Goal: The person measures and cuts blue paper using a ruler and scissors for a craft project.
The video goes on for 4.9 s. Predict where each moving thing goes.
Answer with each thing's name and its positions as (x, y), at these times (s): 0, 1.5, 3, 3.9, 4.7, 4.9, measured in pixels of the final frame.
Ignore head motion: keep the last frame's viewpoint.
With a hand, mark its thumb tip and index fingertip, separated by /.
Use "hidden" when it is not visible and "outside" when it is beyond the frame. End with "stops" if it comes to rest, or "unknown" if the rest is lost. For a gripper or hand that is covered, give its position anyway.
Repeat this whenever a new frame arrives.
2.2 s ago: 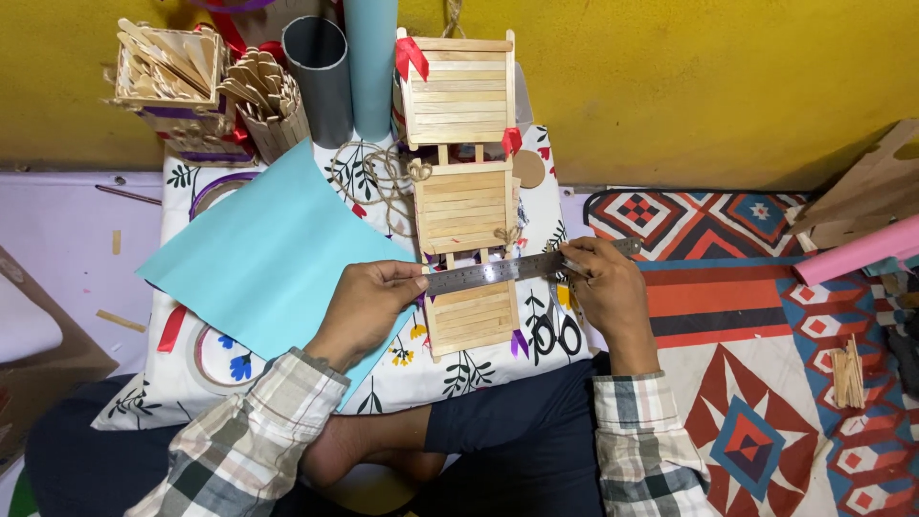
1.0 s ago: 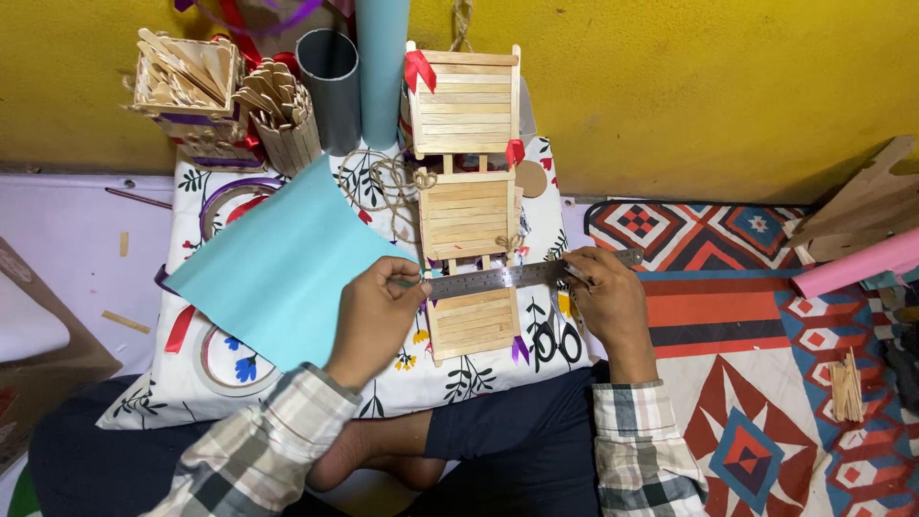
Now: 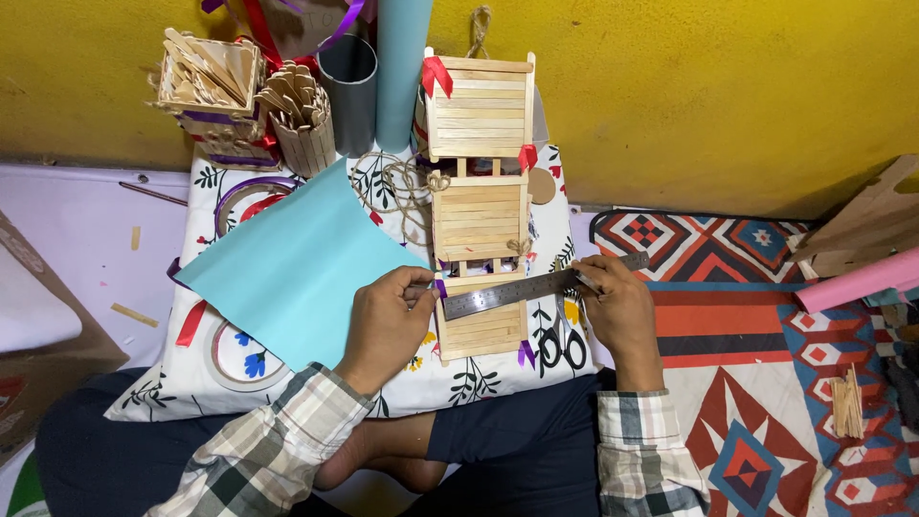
steel ruler: (546, 284) (552, 279) (376, 424) (346, 396) (359, 407) (359, 410)
light blue paper sheet: (306, 269) (304, 278) (350, 290) (339, 288) stops
dark pen: (589, 283) (623, 292) (462, 487) (348, 440) (401, 416) (403, 419)
left hand: (430, 296)/(434, 281) (384, 385)/(373, 349) (242, 260)/(274, 237) (349, 385)/(350, 311) (363, 393)/(349, 309) (362, 392)/(349, 307)
right hand: (578, 284)/(572, 268) (595, 291)/(596, 266) (421, 513)/(415, 460) (323, 462)/(347, 449) (368, 447)/(364, 456) (368, 447)/(363, 457)

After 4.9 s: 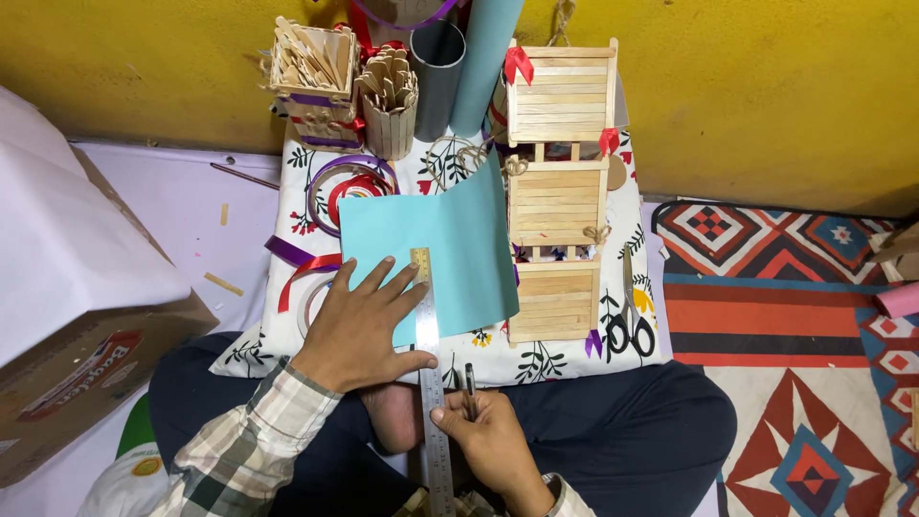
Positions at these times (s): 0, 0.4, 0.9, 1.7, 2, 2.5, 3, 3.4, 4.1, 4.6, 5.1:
dark pen: (471, 392) (471, 394) (469, 395) (468, 394) (474, 363) (486, 295) (471, 274) (452, 277) (481, 262) (475, 265) (474, 267)
right hand: (439, 416)/(433, 425) (438, 418)/(436, 425) (437, 419)/(434, 424) (436, 420)/(432, 425) (497, 376)/(476, 402) (477, 280)/(455, 259) (459, 263)/(445, 244) (456, 303)/(435, 252) (463, 249)/(445, 239) (448, 261)/(451, 258) (449, 262)/(450, 261)

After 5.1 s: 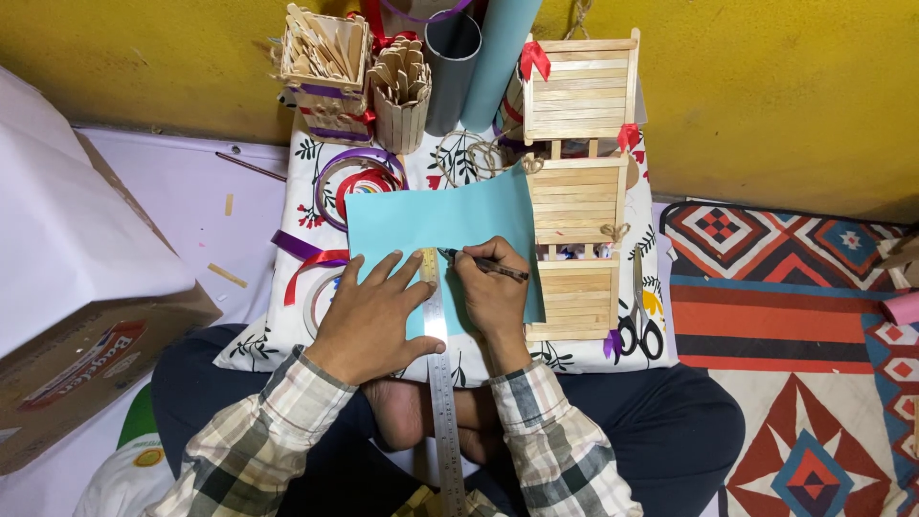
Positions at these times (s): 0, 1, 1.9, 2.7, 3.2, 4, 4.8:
steel ruler: (441, 382) (441, 383) (440, 383) (442, 383) (443, 379) (492, 371) (524, 357)
light blue paper sheet: (441, 256) (441, 256) (441, 255) (444, 256) (444, 255) (452, 266) (400, 251)
dark pen: (485, 264) (485, 264) (472, 273) (535, 354) (478, 417) (528, 425) (563, 414)
left hand: (440, 345)/(431, 291) (443, 346)/(431, 292) (442, 346)/(423, 302) (440, 350)/(427, 290) (441, 313)/(428, 287) (446, 243)/(441, 197) (342, 283)/(349, 268)
right hand: (460, 258)/(461, 257) (460, 259)/(460, 258) (451, 268)/(448, 268) (493, 342)/(493, 340) (449, 430)/(442, 435) (493, 430)/(488, 428) (524, 418)/(524, 421)

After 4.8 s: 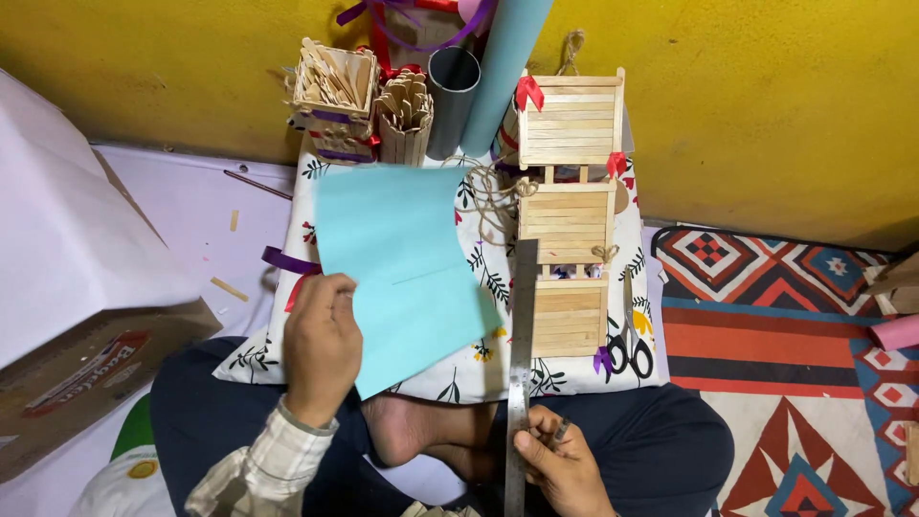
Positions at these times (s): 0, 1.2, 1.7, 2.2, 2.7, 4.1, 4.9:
steel ruler: (520, 376) (437, 393) (447, 391) (455, 383) (461, 381) stops
light blue paper sheet: (402, 270) (420, 258) (431, 255) stops
dark pen: (557, 434) (479, 425) (498, 431) (500, 415) stops
left hand: (346, 299)/(353, 285) (392, 283)/(383, 251) (374, 267)/(369, 249) (438, 305)/(428, 275) (450, 320)/(424, 280) stops
right hand: (519, 437)/(519, 440) (452, 440)/(440, 442) (468, 442)/(453, 440) (472, 428)/(456, 420) (480, 425)/(463, 419) stops

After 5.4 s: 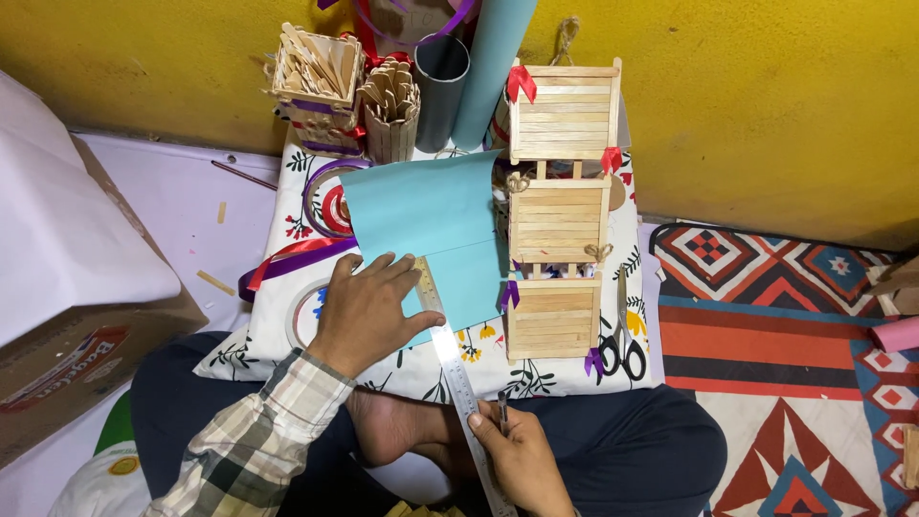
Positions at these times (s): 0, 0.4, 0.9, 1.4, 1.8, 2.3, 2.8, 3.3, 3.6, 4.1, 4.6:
dark pen: (504, 414) (500, 413) (545, 406) (508, 299) (479, 263) (479, 265) (479, 264) (472, 261) (478, 281) (504, 339) (493, 416)
right hand: (474, 421)/(459, 415) (471, 422)/(454, 420) (528, 390)/(497, 398) (476, 288)/(474, 283) (450, 257)/(455, 256) (451, 259)/(452, 258) (448, 259)/(450, 258) (441, 259)/(443, 257) (450, 281)/(453, 281) (471, 339)/(470, 339) (475, 432)/(484, 408)

